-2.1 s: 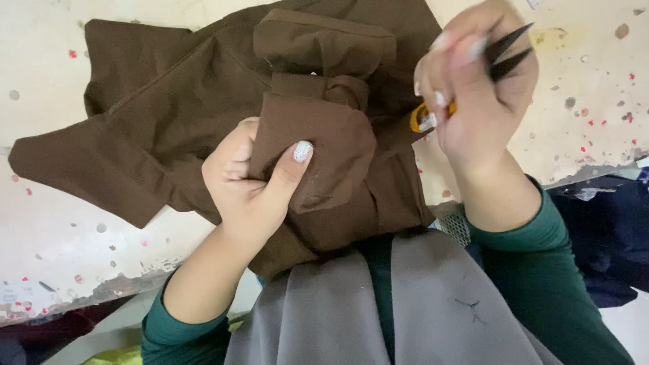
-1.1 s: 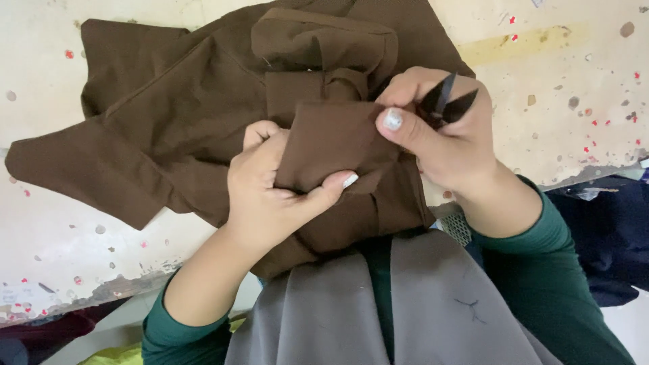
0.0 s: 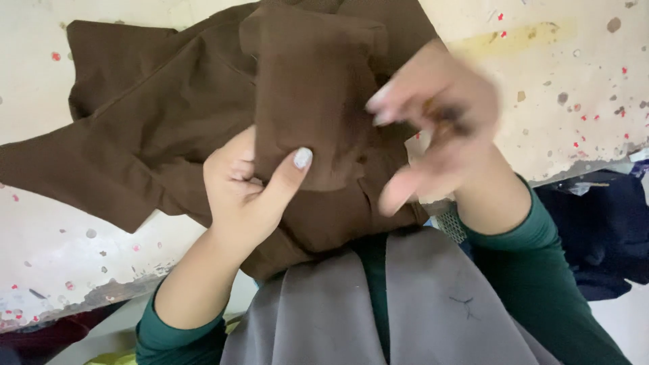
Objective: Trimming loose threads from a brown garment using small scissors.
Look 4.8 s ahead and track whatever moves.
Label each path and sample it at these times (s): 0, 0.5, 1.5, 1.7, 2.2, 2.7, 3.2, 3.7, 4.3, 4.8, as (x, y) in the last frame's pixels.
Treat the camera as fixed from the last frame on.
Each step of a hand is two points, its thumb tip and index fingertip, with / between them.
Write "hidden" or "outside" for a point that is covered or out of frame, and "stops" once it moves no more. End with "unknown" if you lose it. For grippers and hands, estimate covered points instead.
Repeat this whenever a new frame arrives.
brown garment: (274, 122) (288, 120) (285, 121) (281, 115) (277, 118) (274, 121) (270, 112) (271, 123) (268, 116) (265, 125)
small black thread snips with yellow handle: (446, 117) (445, 90) (413, 110) (414, 112) (412, 116) (435, 124) (389, 148) (394, 153) (395, 148) (431, 109)
left hand: (300, 149)/(278, 175) (294, 144)/(278, 157) (316, 154)/(283, 176) (319, 160)/(283, 186) (313, 158)/(256, 193) (306, 160)/(259, 191) (339, 183)/(305, 144) (321, 166)/(264, 188) (318, 169)/(284, 188) (293, 153)/(250, 188)
right hand: (394, 208)/(387, 105) (394, 85)/(403, 111) (353, 146)/(385, 82) (363, 119)/(367, 123) (358, 126)/(385, 133) (376, 125)/(392, 114) (341, 154)/(369, 158) (349, 148)/(354, 155) (352, 145)/(358, 149) (448, 163)/(393, 82)

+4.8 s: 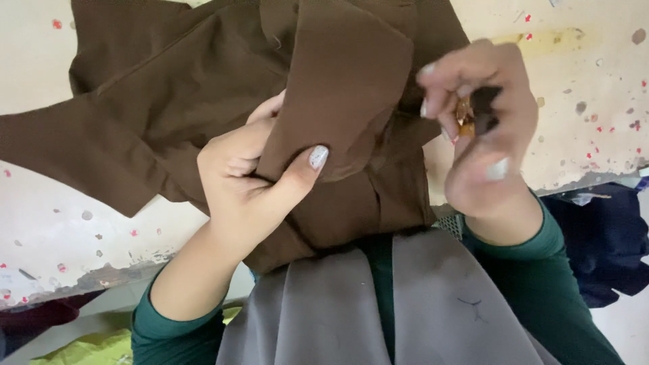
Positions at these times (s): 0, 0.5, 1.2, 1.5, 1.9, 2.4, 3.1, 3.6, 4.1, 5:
brown garment: (289, 117) (284, 105) (283, 107) (285, 107) (287, 106) (287, 105) (290, 104) (299, 112) (299, 114) (238, 114)
small black thread snips with yellow handle: (475, 112) (357, 167) (357, 158) (357, 153) (357, 151) (358, 150) (359, 149) (356, 159) (355, 157) (493, 123)
left hand: (317, 148)/(269, 183) (322, 150)/(309, 153) (323, 152)/(310, 149) (321, 151)/(310, 145) (325, 150)/(312, 142) (325, 146)/(314, 140) (324, 147)/(315, 138) (324, 146)/(310, 156) (324, 145)/(316, 144) (332, 153)/(326, 156)
right hand: (498, 172)/(428, 79) (360, 172)/(369, 159) (362, 162)/(368, 151) (365, 160)/(368, 148) (362, 156)/(372, 148) (360, 152)/(371, 148) (363, 154)/(369, 147) (358, 162)/(366, 156) (365, 162)/(369, 154) (531, 84)/(498, 91)

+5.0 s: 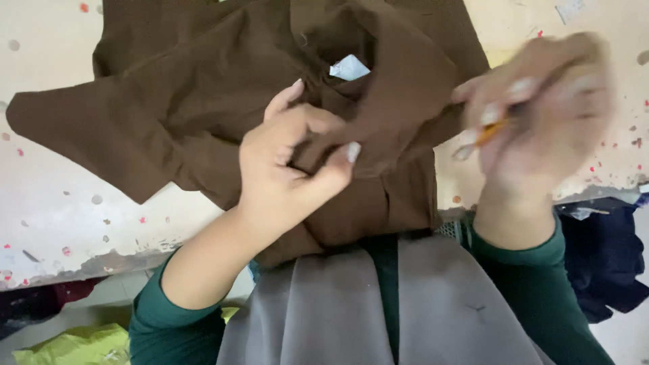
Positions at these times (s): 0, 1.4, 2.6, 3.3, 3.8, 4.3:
brown garment: (259, 101) (315, 98) (314, 105) (303, 101) stops
small black thread snips with yellow handle: (509, 120) (377, 144) (393, 155) (377, 153) (373, 150) (369, 149)
left hand: (349, 144)/(343, 146) (340, 142)/(321, 144) (341, 146)/(312, 158) (340, 143)/(318, 151) (343, 145)/(320, 153) (346, 142)/(327, 148)
right hand: (550, 81)/(515, 89) (385, 147)/(385, 142) (380, 155)/(379, 153) (377, 153)/(379, 149) (377, 150)/(380, 150) (379, 148)/(378, 149)

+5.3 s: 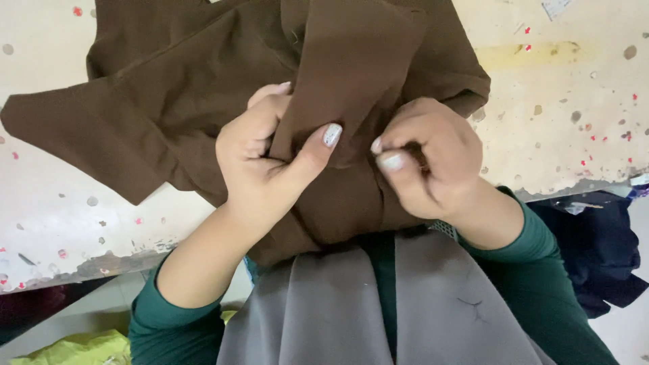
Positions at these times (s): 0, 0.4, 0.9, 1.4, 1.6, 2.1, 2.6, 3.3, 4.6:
brown garment: (296, 112) (305, 99) (298, 118) (306, 124) (323, 120) (340, 117) (329, 126) (282, 111) (287, 101)
small black thread snips with yellow handle: (389, 173) (400, 186) (581, 75) (458, 83) (508, 83) (558, 78) (469, 131) (406, 128) (379, 134)
left hand: (332, 131)/(308, 138) (344, 143)/(328, 142) (326, 134)/(299, 145) (333, 143)/(320, 118) (353, 156)/(326, 132) (348, 151)/(318, 124) (346, 159)/(319, 144) (315, 126)/(264, 170) (322, 127)/(275, 171)
right hand: (388, 155)/(386, 145) (370, 156)/(372, 149) (543, 53)/(574, 24) (387, 94)/(401, 64) (440, 63)/(442, 95) (509, 43)/(497, 78) (411, 99)/(426, 117) (387, 125)/(389, 124) (361, 127)/(369, 131)

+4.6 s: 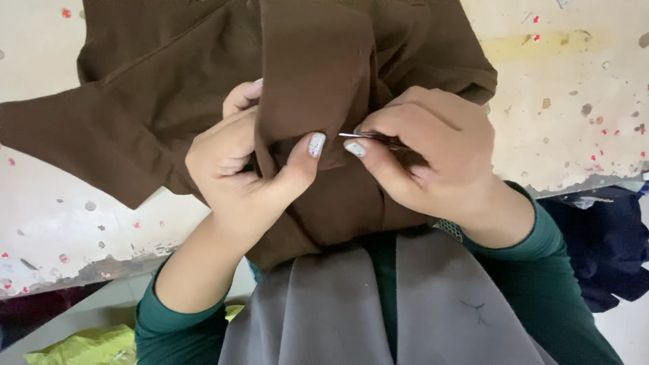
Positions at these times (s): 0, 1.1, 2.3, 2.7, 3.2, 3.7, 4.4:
small black thread snips with yellow handle: (377, 138) (379, 136) (382, 133) (381, 133) (392, 144) (388, 140) (479, 127)
left hand: (316, 132)/(268, 179) (319, 134)/(265, 180) (315, 134)/(263, 181) (316, 135)/(268, 177) (312, 142)/(255, 177) (314, 140)/(260, 176) (317, 135)/(265, 183)
right hand: (357, 131)/(367, 134) (359, 131)/(369, 133) (363, 127)/(370, 129) (364, 125)/(371, 128) (361, 145)/(372, 148) (360, 140)/(372, 137) (400, 125)/(439, 79)

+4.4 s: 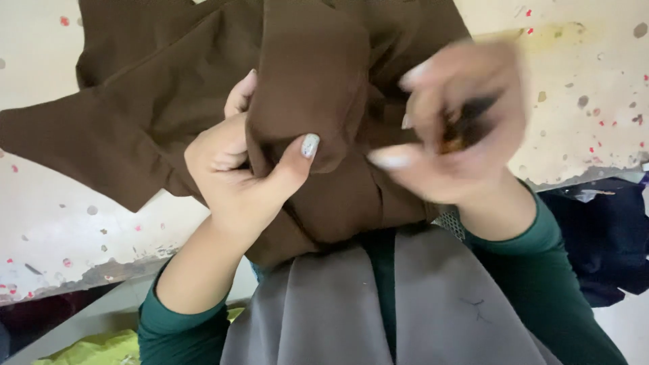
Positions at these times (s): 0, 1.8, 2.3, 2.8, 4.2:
brown garment: (279, 106) (300, 110) (336, 119) (417, 138) (325, 120)
small black thread snips with yellow handle: (467, 122) hidden hidden outside (471, 61)
left hand: (308, 134)/(258, 183) (184, 108)/(236, 136) (277, 62)/(268, 47) (331, 117)/(266, 29) (299, 101)/(295, 64)
right hand: (389, 122)/(425, 76) outside unknown

